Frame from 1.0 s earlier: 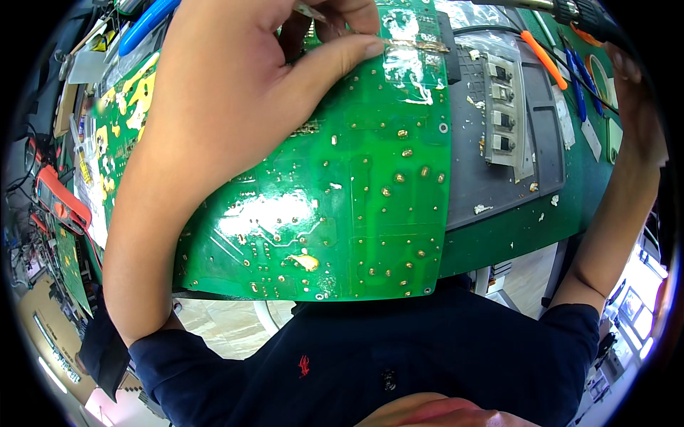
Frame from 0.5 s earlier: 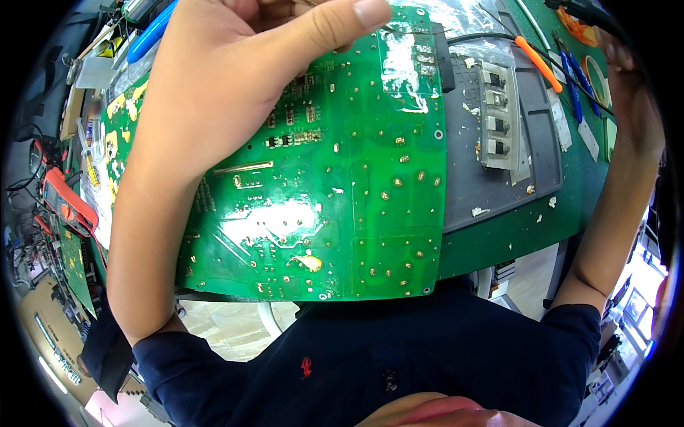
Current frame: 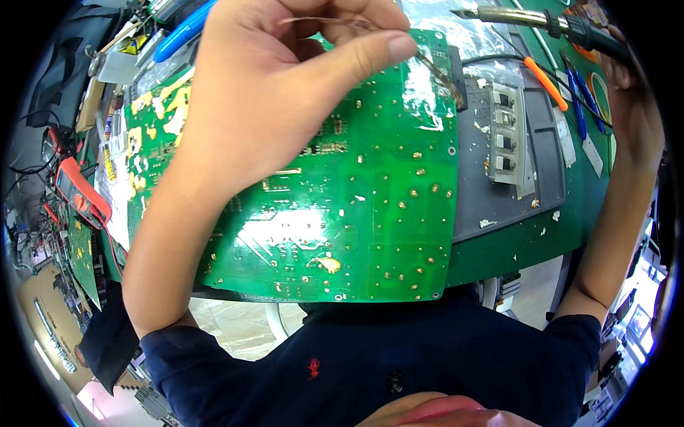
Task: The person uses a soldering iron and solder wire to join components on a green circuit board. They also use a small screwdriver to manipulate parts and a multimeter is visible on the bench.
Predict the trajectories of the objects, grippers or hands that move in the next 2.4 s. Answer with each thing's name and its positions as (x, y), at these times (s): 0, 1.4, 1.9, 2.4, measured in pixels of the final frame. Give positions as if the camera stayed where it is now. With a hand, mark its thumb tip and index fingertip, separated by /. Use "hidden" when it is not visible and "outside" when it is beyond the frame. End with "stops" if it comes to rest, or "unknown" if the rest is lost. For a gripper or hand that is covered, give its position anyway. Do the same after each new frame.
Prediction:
black-handled soldering iron: (557, 23) (555, 22) (566, 13) (575, 5)
copper desoldering braid strip: (423, 60) (417, 22) (346, 0) (411, 41)
left hand: (394, 44)/(384, 28) (396, 28)/(394, 36) outside (374, 44)/(390, 12)

